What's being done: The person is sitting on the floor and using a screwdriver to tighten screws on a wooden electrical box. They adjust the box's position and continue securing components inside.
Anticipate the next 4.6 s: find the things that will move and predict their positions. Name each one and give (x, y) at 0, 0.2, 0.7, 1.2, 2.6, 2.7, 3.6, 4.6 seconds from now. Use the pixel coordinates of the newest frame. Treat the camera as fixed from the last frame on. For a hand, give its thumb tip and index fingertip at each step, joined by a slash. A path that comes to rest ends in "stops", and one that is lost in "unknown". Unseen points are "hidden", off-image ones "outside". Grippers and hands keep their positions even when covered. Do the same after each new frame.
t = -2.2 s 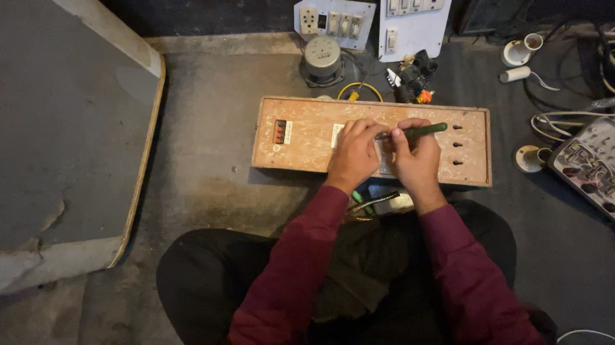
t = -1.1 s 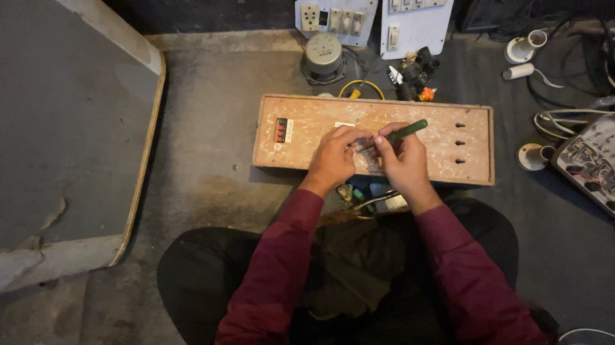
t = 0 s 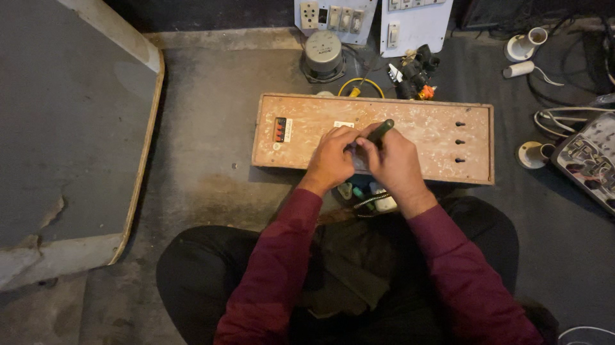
right hand: (361, 140)/(367, 133) (362, 143)/(361, 127) (361, 139)/(375, 115) (381, 131)/(385, 115) (377, 135)/(375, 112) (373, 135)/(376, 114) (372, 136)/(382, 111) (369, 135)/(380, 111)

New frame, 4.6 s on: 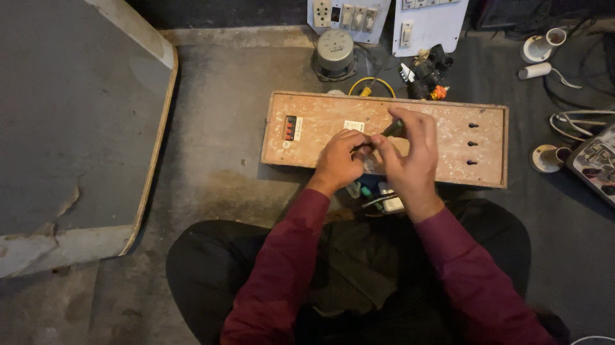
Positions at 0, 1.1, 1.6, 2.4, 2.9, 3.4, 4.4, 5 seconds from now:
green-handled screwdriver: (388, 132) (392, 132) (390, 129) (388, 129) (387, 129) (392, 130) (405, 131) (409, 133)
right hand: (380, 133)/(393, 109) (386, 131)/(409, 99) (386, 129)/(396, 104) (385, 129)/(390, 104) (387, 131)/(393, 101) (387, 133)/(410, 96) (405, 130)/(430, 107) (418, 126)/(437, 108)

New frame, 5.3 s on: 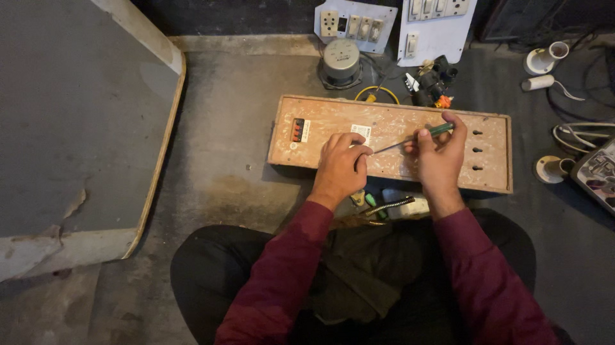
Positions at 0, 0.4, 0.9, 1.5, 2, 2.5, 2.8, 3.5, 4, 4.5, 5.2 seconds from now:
green-handled screwdriver: (413, 138) (412, 136) (412, 138) (411, 141) (441, 126) (416, 143) (411, 148) (421, 119) (409, 108) (404, 102) (416, 132)
left hand: (362, 159)/(369, 155) (363, 158)/(369, 154) (365, 159)/(368, 154) (365, 158)/(368, 150) (363, 160)/(366, 134) (374, 162)/(378, 136) (377, 178)/(380, 136) (380, 186)/(377, 144) (379, 188)/(377, 144) (378, 187)/(371, 143) (377, 179)/(370, 134)
right hand: (423, 132)/(443, 114) (419, 132)/(441, 113) (420, 131)/(439, 113) (418, 133)/(435, 120) (446, 124)/(470, 111) (417, 133)/(432, 111) (410, 139)/(421, 122) (423, 124)/(441, 122) (402, 105)/(415, 92) (398, 98)/(410, 87) (421, 127)/(436, 120)

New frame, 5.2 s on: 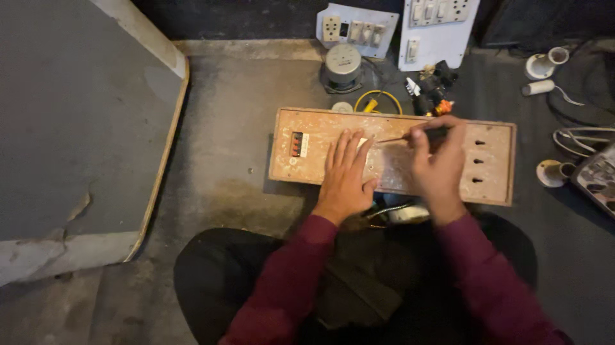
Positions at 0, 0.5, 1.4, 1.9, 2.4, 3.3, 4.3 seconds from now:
green-handled screwdriver: (415, 136) (519, 159) (528, 123) (531, 121) (526, 113) (511, 105) (502, 111)
left hand: (376, 182)/(370, 137) (409, 175)/(408, 134) (481, 158)/(478, 125) (484, 161)/(479, 125) (487, 162)/(475, 124) (473, 134)/(480, 117) (467, 125)/(478, 118)
right hand: (419, 131)/(434, 124) (527, 151)/(546, 153) (533, 118)/(550, 114) (536, 114)/(554, 110) (526, 106)/(548, 93) (529, 87)/(527, 77) (535, 72)/(519, 100)

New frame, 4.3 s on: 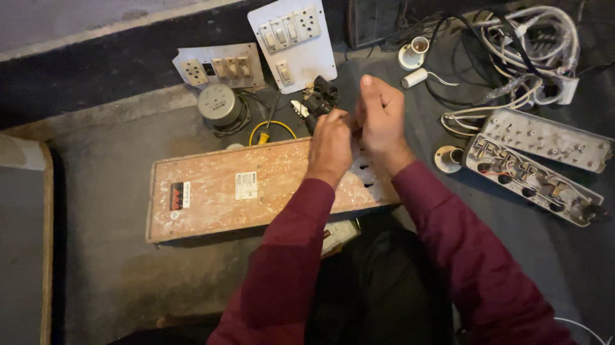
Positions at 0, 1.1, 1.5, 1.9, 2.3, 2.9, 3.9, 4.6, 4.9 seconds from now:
wooden speaker box with black front: (275, 186) (277, 192) (277, 191) (282, 190) (276, 192) (279, 190) (282, 175) (274, 183) (274, 185)
green-handled screwdriver: (358, 120) (365, 116) (371, 119) (353, 115) (373, 117) (380, 119) (394, 171) (373, 189) (355, 204)
left hand: (343, 136)/(351, 125) (362, 138)/(356, 131) (348, 138)/(349, 136) (358, 138)/(356, 131) (354, 136)/(359, 134) (358, 134)/(365, 126) (364, 188)/(361, 179) (356, 192)/(358, 168) (362, 197)/(360, 167)
right hand: (370, 78)/(369, 105) (373, 59)/(377, 93) (370, 64)/(381, 97) (352, 66)/(351, 92) (397, 53)/(390, 88) (387, 60)/(397, 94) (425, 122)/(418, 154) (380, 166)/(377, 190) (338, 212)/(354, 217)

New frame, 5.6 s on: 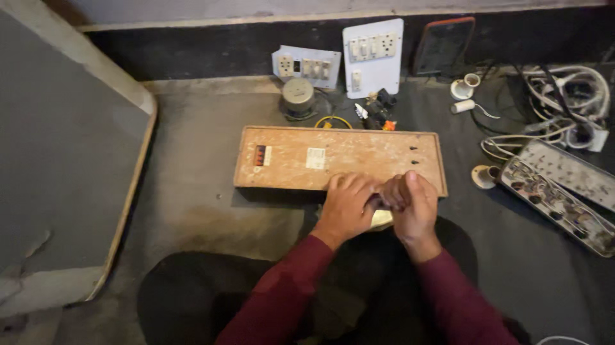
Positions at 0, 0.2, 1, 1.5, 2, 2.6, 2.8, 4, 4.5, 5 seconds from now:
wooden speaker box with black front: (341, 162) (341, 162) (338, 166) (338, 169) (323, 154) (319, 147) (313, 146) (307, 165) stops
green-handled screwdriver: (389, 195) (364, 178) (348, 193) (329, 197) hidden hidden hidden (458, 147) (377, 167) (378, 166)
left hand: (373, 202)/(378, 184) (345, 196)/(343, 190) (317, 200)/(317, 183) (316, 200)/(310, 193) (309, 164)/(303, 160) (272, 162)/(243, 147) (265, 166)/(221, 159) (281, 166)/(259, 147) (322, 185)/(309, 159) (328, 194)/(310, 158)
right hand: (412, 172)/(405, 199) (366, 185)/(367, 170) (349, 197)/(345, 188) (338, 208)/(330, 200) (319, 211)/(324, 183) (363, 151)/(364, 139) (401, 140)/(416, 129) (475, 136)/(446, 136) (372, 156)/(369, 163) (388, 149)/(377, 165)

